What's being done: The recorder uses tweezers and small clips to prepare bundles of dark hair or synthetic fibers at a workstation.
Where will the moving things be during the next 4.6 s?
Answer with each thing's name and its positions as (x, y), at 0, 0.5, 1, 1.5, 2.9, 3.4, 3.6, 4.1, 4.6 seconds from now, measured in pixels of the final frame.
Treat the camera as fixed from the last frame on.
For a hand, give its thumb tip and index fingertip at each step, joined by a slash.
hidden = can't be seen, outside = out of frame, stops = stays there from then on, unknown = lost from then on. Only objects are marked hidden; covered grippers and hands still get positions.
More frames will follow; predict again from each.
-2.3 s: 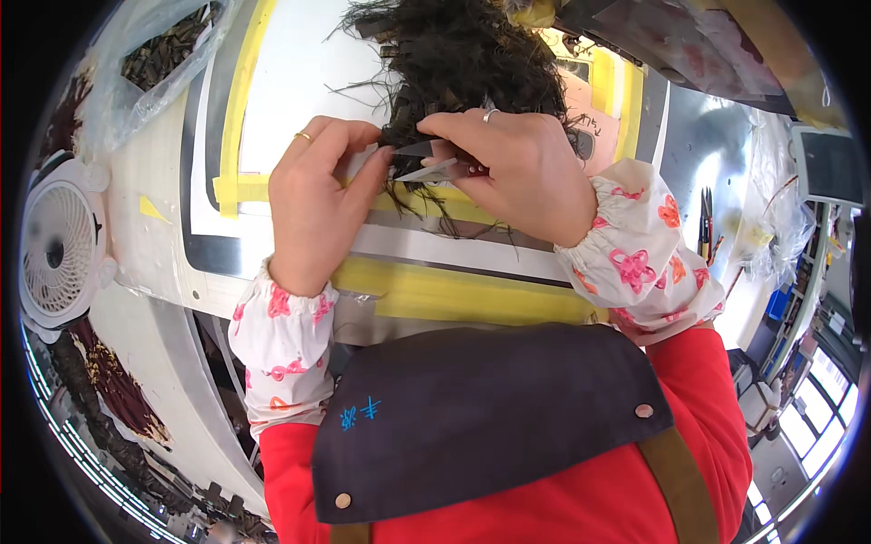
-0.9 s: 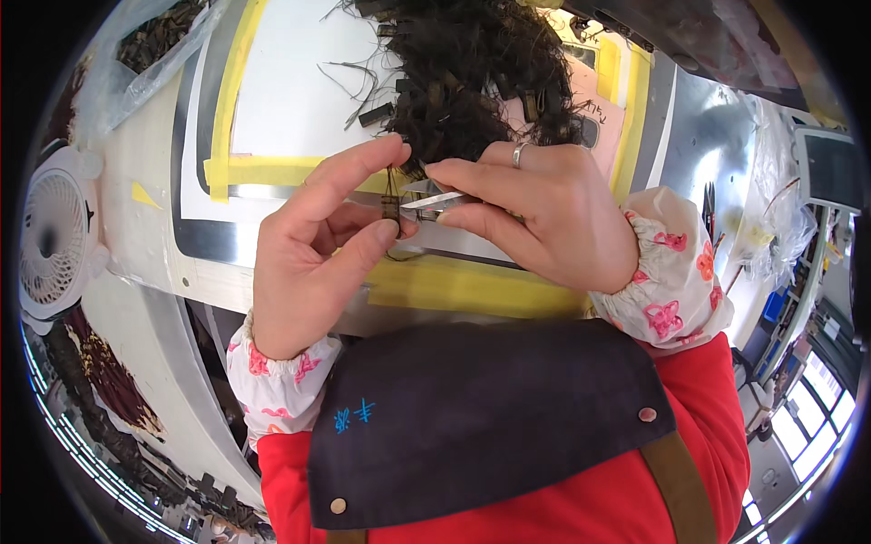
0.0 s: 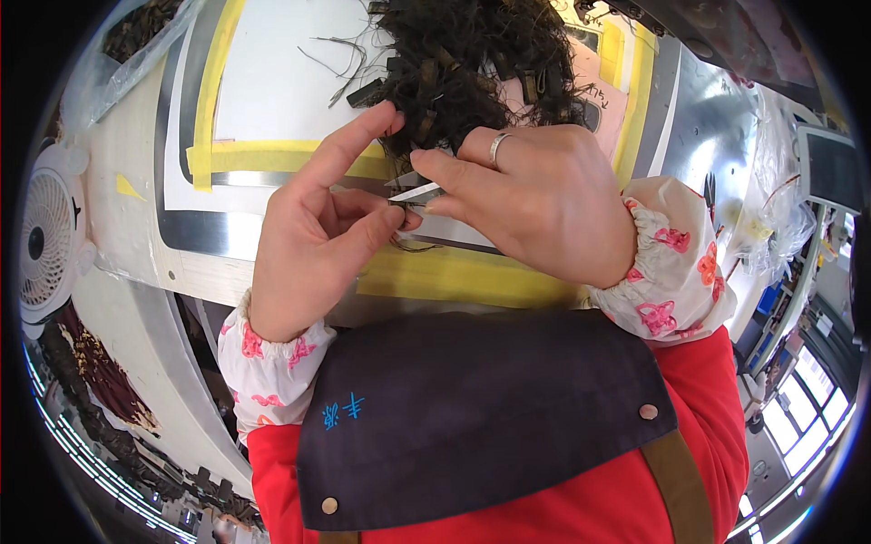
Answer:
metal thread snips: (422, 197) (430, 161) (411, 192) (447, 212) (505, 132) (618, 112) (479, 148) (589, 107) (427, 99)
tangled pile of dark threads and loops: (470, 65) (470, 65) (470, 65) (470, 65) (443, 86) (449, 116) (435, 124) (457, 123) (432, 139)
left hand: (391, 212)/(386, 111) (380, 223)/(372, 108) (377, 227)/(380, 106) (391, 235)/(373, 91) (360, 41)/(400, 3) (276, 124)/(284, 72) (345, 110)/(357, 97) (358, 29)/outside (368, 75)/(385, 41)
right hand: (454, 204)/(455, 167) (471, 182)/(464, 139) (465, 202)/(451, 168) (441, 227)/(450, 193) (505, 119)/(490, 80) (565, 121)/(580, 78) (490, 145)/(475, 93) (563, 118)/(568, 85) (457, 99)/(429, 61)

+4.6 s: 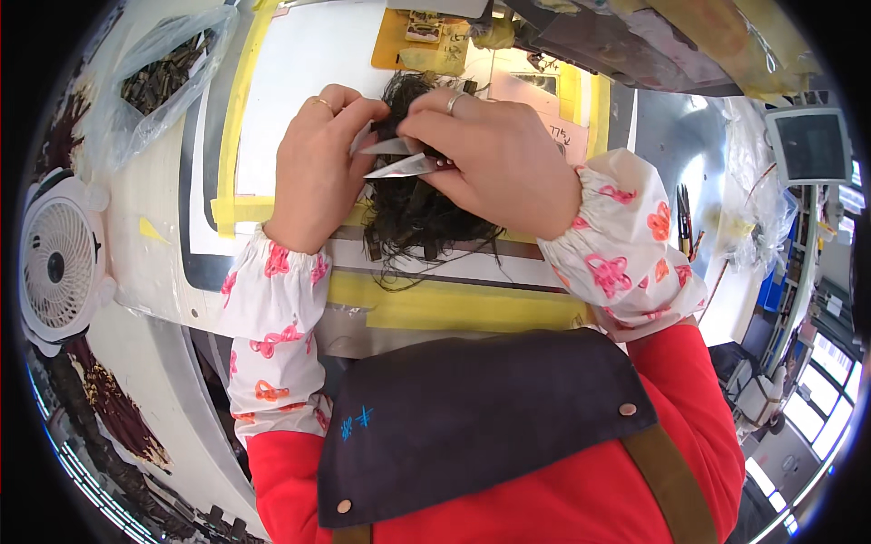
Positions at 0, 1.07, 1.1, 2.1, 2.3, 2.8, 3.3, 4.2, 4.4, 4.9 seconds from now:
metal thread snips: (414, 158) (557, 191) (549, 193) (528, 186) (484, 269) (454, 268) (447, 267) (453, 261) (451, 276) (435, 283)
tangled pile of dark threads and loops: (422, 190) (457, 149) (453, 149) (446, 156) stops
small dark fabric loop: hidden (478, 194) (478, 194) (423, 267) (423, 259) (425, 271) (424, 274) (419, 282) (419, 287) (423, 294)
left hand: (366, 138)/(377, 108) (425, 160)/(438, 139) (437, 195)/(447, 174) (417, 273)/(429, 232) (416, 272)/(429, 213) (418, 289)/(431, 212) (423, 294)/(431, 216) (418, 299)/(428, 212) (409, 307)/(416, 211) (425, 308)/(435, 219)
right hand: (438, 155)/(412, 126) (518, 205)/(508, 199) (515, 209)/(505, 203) (484, 210)/(479, 157) (489, 283)/(476, 227) (483, 283)/(468, 245) (470, 281)/(473, 252) (475, 286)/(457, 261) (501, 282)/(480, 253) (487, 291)/(470, 259)

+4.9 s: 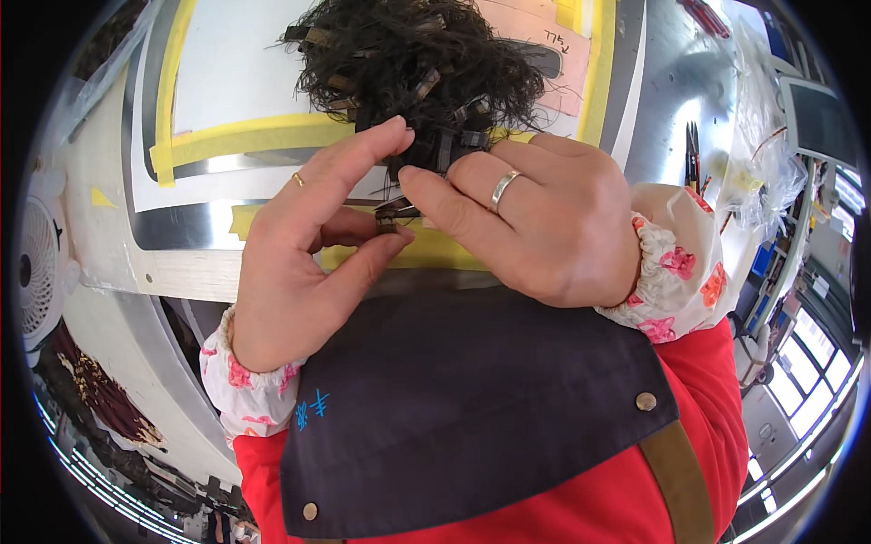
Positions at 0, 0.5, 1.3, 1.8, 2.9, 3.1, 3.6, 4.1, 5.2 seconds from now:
metal thread snips: (400, 208) (443, 166) (446, 117) (399, 152) (435, 76) (478, 52) (409, 167) (392, 170) (395, 197)
small dark fabric loop: (385, 223) (293, 193) hidden hidden hidden hidden hidden hidden hidden
small dark fabric loop: hidden hidden hidden (347, 150) (364, 188) (378, 190) (364, 182) (370, 187) (376, 203)
left hand: (389, 242)/(398, 126) (278, 212)/(286, 125) (351, 127)/(340, 108) (346, 169)/(333, 110) (359, 203)/(361, 154) (374, 210)/(386, 153) (363, 206)/(363, 114) (370, 210)/(368, 115) (368, 227)/(382, 119)
right hand: (468, 218)/(445, 175) (478, 193)/(460, 138) (417, 123)/(408, 100) (384, 166)/(347, 124) (397, 94)/(410, 70) (428, 68)/(419, 18) (427, 195)/(419, 146) (420, 194)/(435, 159) (454, 198)/(428, 160)

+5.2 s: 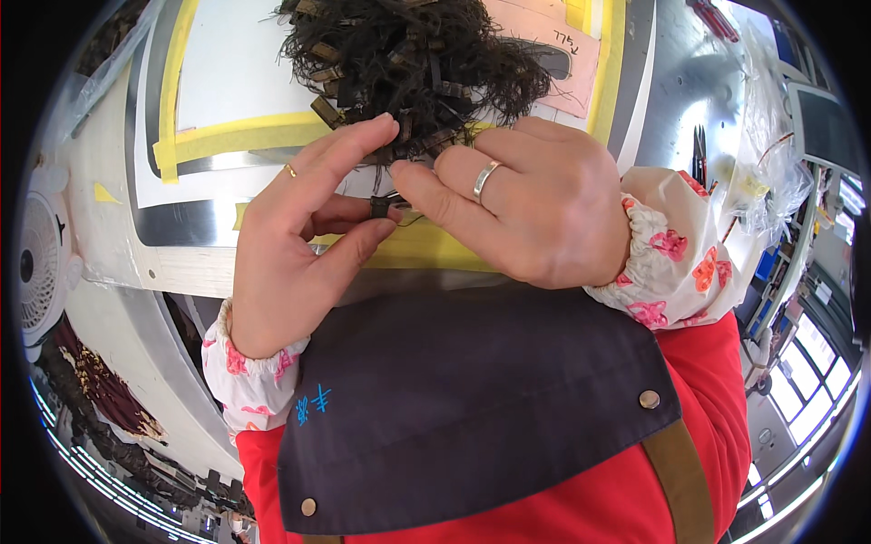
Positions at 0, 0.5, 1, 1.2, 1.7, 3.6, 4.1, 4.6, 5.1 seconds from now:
metal thread snips: (397, 201) (447, 184) (401, 146) (478, 101) (469, 159) (399, 109) (440, 160) (400, 169) (408, 154)
small dark fabric loop: (378, 207) (385, 235) (393, 262) (393, 262) (365, 230) hidden hidden hidden hidden
small dark fabric loop: hidden hidden hidden hidden hidden (361, 163) (368, 174) (381, 187) (380, 183)
left hand: (370, 230)/(384, 122) (241, 173)/(248, 148) (333, 186)/(328, 115) (329, 237)/(335, 223) (357, 240)/(357, 228) (348, 173)/(345, 138) (362, 193)/(375, 124) (374, 208)/(389, 118) (369, 207)/(381, 110)
right hand: (457, 203)/(430, 165) (447, 164)/(403, 127) (363, 156)/(362, 129) (410, 118)/(415, 105) (427, 177)/(415, 158) (413, 101)/(400, 89) (436, 188)/(438, 124) (432, 189)/(416, 146) (457, 168)/(443, 129)

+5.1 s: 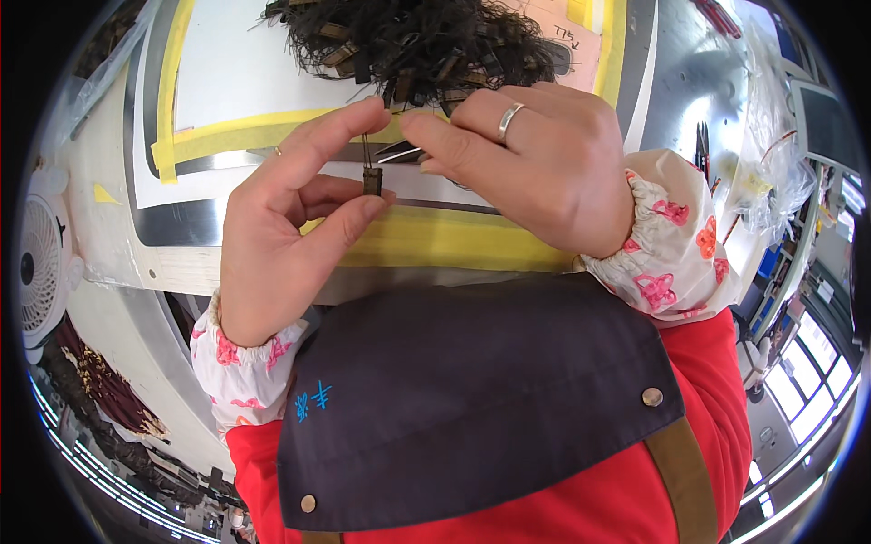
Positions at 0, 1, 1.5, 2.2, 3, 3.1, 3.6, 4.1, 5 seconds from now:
metal thread snips: (401, 152) (453, 118) (433, 103) (394, 99) (386, 150) (388, 150) (383, 153) (394, 119) (430, 153)
small dark fabric loop: hidden hidden hidden (360, 175) (343, 169) (344, 169) (347, 168) (351, 169) (377, 184)
right hand: (452, 167)/(437, 127) (449, 147)/(443, 82) (463, 109)/(425, 61) (370, 120)/(385, 111) (409, 180)/(396, 129) (407, 183)/(397, 131) (405, 187)/(411, 131) (435, 146)/(418, 95) (404, 181)/(400, 142)

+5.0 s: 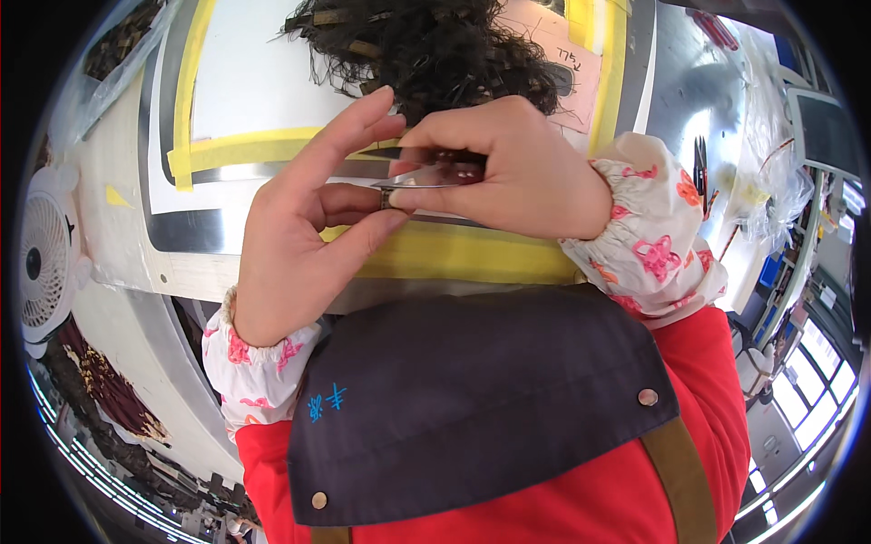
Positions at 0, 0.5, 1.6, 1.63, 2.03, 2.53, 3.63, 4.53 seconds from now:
metal thread snips: (435, 170) (448, 127) (483, 125) (480, 121) (462, 108) (392, 122) (434, 163) (397, 165)
small dark fabric loop: (386, 199) (396, 158) hidden hidden hidden hidden hidden hidden
small dark fabric loop: hidden hidden hidden hidden (324, 37) (341, 148) (364, 176) (374, 184)
left hand: (381, 214)/(377, 93) (387, 184)/(384, 173) (157, 62)/(162, 68) (188, 59)/(192, 62) (325, 42)/(334, 19) (326, 143)/(345, 180) (362, 194)/(366, 125) (371, 199)/(376, 121)
right hand: (412, 196)/(408, 160) (404, 149)/(400, 145) (437, 130)/(417, 120) (435, 131)/(415, 121) (448, 113)/(435, 83) (393, 129)/(381, 108) (438, 195)/(437, 135) (430, 190)/(427, 142)

